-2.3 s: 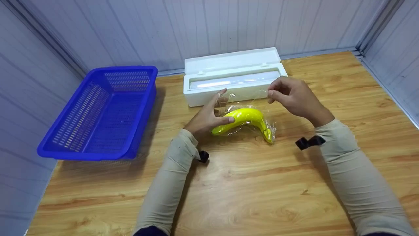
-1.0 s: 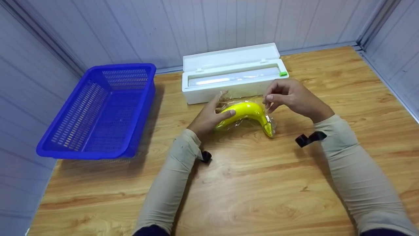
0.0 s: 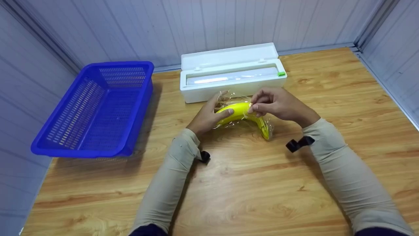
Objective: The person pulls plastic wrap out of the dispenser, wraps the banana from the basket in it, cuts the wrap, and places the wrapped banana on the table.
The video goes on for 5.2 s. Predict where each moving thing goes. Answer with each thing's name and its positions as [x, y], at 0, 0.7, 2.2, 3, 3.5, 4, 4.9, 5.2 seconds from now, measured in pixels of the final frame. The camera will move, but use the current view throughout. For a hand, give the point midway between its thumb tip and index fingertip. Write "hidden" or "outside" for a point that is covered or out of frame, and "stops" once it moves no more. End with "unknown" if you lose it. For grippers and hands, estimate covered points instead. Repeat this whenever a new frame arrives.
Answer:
left hand: [229, 98] [229, 99] [223, 93] [212, 90] [218, 92] [220, 87] [233, 92] [236, 98]
right hand: [251, 105] [251, 104] [248, 103] [246, 103] [246, 102] [240, 102] stops

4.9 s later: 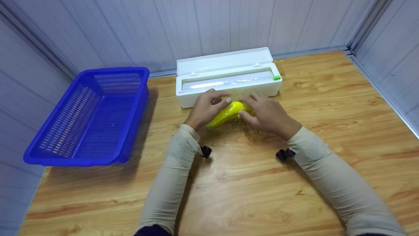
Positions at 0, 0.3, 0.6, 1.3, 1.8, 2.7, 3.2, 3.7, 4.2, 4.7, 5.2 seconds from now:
yellow banana: [236, 108] [237, 108] [237, 108] [237, 108] [235, 107] [235, 103] [241, 100] [244, 99] stops
clear plastic wrap sheet: [235, 112] [236, 112] [236, 112] [236, 112] [234, 111] [236, 107] [241, 104] [244, 104] stops
left hand: [229, 96] [232, 102] [232, 103] [231, 105] [223, 101] [217, 97] [222, 99] [220, 98] [217, 99] [223, 109] [225, 102]
right hand: [237, 104] [237, 105] [238, 104] [240, 107] [240, 106] [242, 100] [248, 97] [250, 96] stops

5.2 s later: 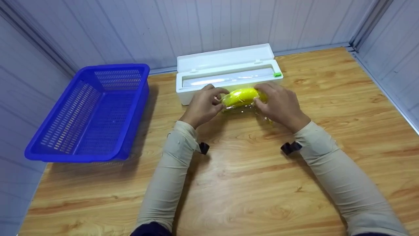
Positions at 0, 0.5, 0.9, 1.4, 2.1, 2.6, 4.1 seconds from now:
left hand: [225, 99] [228, 98] [229, 99] [225, 95] [222, 98] [220, 102] [211, 106]

